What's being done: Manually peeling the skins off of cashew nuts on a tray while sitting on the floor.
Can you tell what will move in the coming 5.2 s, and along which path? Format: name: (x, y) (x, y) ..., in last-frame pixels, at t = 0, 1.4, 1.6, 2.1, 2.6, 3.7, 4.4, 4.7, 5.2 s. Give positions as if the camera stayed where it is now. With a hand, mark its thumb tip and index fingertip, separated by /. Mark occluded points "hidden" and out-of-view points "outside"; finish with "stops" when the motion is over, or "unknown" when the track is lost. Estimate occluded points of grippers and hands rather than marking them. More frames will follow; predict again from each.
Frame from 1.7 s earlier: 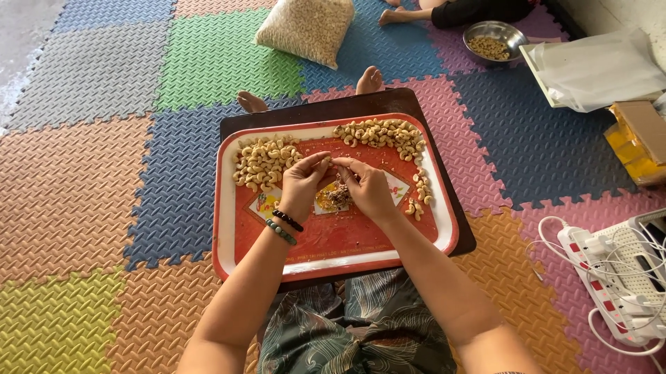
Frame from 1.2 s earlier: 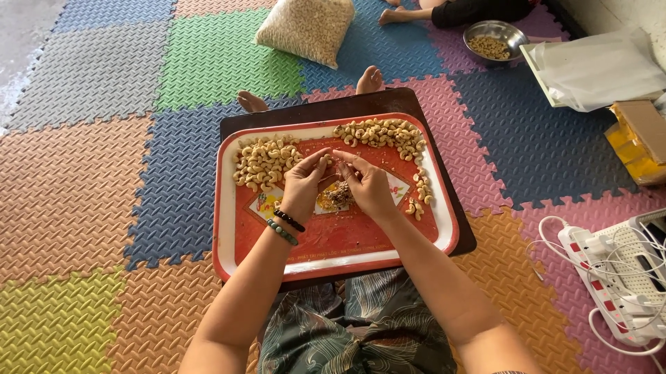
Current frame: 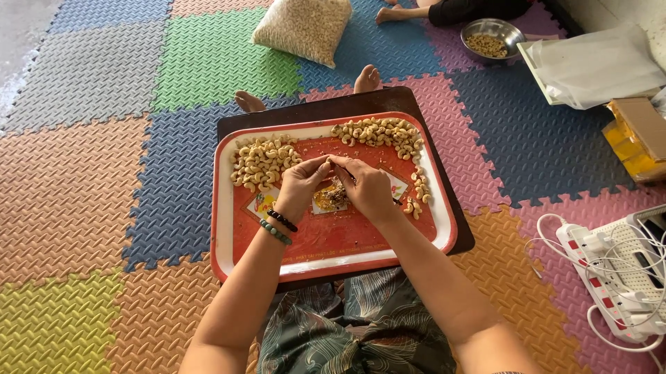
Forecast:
small dark-handled peeling knife: (351, 178) (354, 175) (347, 187) (351, 181) (354, 181) (357, 177) (424, 146) (439, 173) (355, 168)
cashew nut: (330, 162) (317, 167) (317, 169) (324, 167) (329, 166) (328, 164) hidden hidden hidden
cashew nut: hidden hidden hidden hidden hidden hidden hidden (405, 151) (336, 163)
left hand: (325, 165)/(328, 154) (315, 165)/(315, 150) (314, 161)/(315, 153) (317, 163)/(321, 158) (330, 175)/(324, 154) (321, 166)/(325, 163) (297, 154)/(293, 142) (322, 167)/(323, 159) (326, 166)/(327, 160)
right hand: (334, 169)/(330, 159) (337, 169)/(332, 156) (327, 185)/(322, 174) (333, 178)/(328, 165) (334, 174)/(333, 162) (339, 170)/(332, 158) (413, 147)/(414, 122) (406, 158)/(403, 137) (335, 172)/(337, 143)

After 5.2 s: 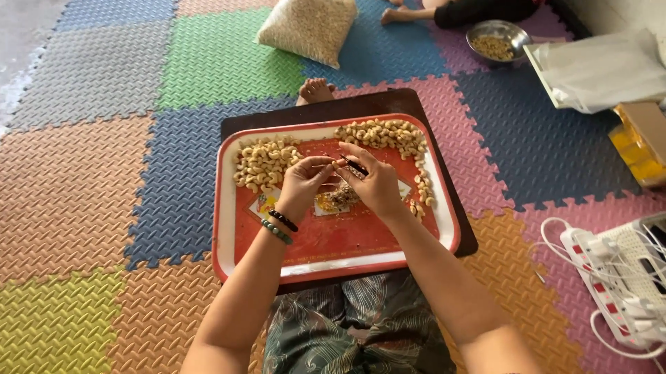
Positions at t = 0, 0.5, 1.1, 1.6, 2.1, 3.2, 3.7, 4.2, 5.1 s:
small dark-handled peeling knife: (358, 168) (358, 177) (357, 174) (360, 173) (359, 178) (424, 159) (365, 164) (360, 175) (363, 181)
cashew nut: hidden hidden hidden hidden hidden (408, 149) (347, 162) (329, 163) (334, 164)
left hand: (329, 166)/(330, 159) (324, 160)/(325, 153) (328, 161)/(325, 155) (328, 160)/(325, 155) (328, 161)/(326, 156) (267, 146)/(273, 144) (329, 167)/(336, 162) (329, 169)/(325, 149) (329, 170)/(329, 159)
right hand: (338, 172)/(341, 143) (338, 171)/(331, 157) (335, 168)/(330, 156) (341, 165)/(335, 153) (340, 166)/(335, 159) (405, 148)/(416, 128) (347, 167)/(350, 137) (342, 170)/(338, 152) (340, 170)/(334, 161)

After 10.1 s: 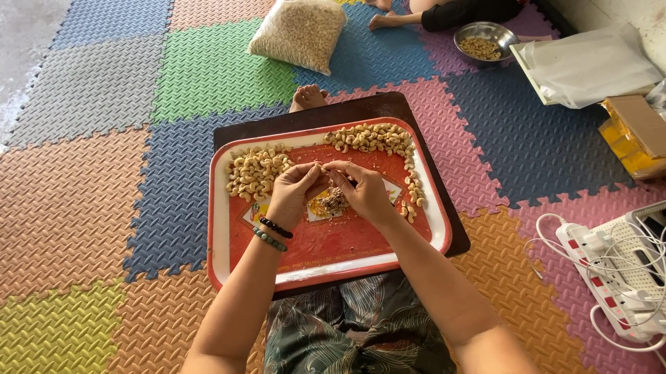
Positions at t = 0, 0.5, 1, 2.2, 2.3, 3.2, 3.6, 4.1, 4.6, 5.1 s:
small dark-handled peeling knife: (350, 180) (349, 178) (351, 178) (354, 177) (354, 176) (352, 182) (351, 182) (430, 195) (450, 195) (439, 206)
cashew nut: (319, 165) (320, 165) (322, 168) (326, 169) (326, 169) (322, 169) (323, 168) (288, 160) hidden hidden
left hand: (314, 169)/(317, 165) (310, 165)/(315, 163) (314, 167)/(318, 165) (317, 168)/(320, 166) (316, 168)/(319, 166) (314, 167)/(317, 163) (316, 167)/(318, 164) (289, 156)/(289, 153) (309, 166)/(310, 160) (332, 176)/(333, 173)
right hand: (328, 172)/(322, 164) (331, 172)/(325, 161) (333, 172)/(327, 164) (337, 168)/(333, 161) (335, 169)/(331, 163) (333, 176)/(325, 166) (334, 176)/(325, 166) (386, 186)/(395, 179) (419, 184)/(421, 181) (406, 205)/(408, 201)

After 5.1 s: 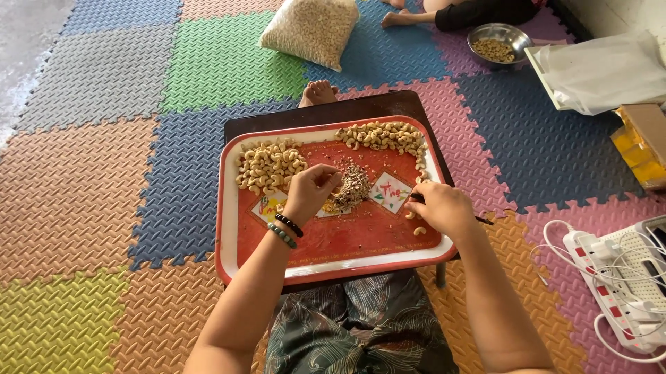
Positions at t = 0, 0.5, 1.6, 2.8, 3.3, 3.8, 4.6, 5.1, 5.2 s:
small dark-handled peeling knife: (445, 207) (369, 161) (358, 176) stops
cashew nut: (411, 208) (349, 168) (335, 159) stops
left hand: (338, 174)/(339, 172) (343, 180)/(338, 150) (328, 166)/(331, 155) (327, 164)/(332, 158) (330, 167)/(331, 156) (328, 164)/(334, 157) (322, 160)/(333, 158) stops
right hand: (411, 205)/(413, 201) (347, 160)/(352, 161) (340, 172)/(337, 155) (339, 170)/(334, 159) (340, 171)/(332, 153) stops

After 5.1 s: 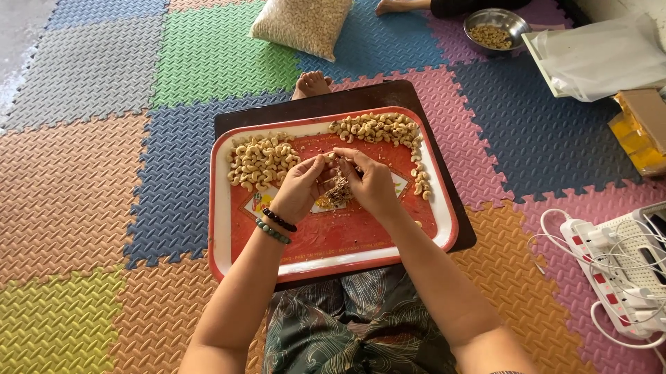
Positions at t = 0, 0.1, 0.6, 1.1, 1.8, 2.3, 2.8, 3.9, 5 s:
left hand: (319, 156)/(332, 154) (319, 156)/(331, 153) (316, 155)/(332, 153) (324, 163)/(327, 152) (322, 163)/(322, 152) (322, 163)/(322, 152) (326, 168)/(327, 158) stops

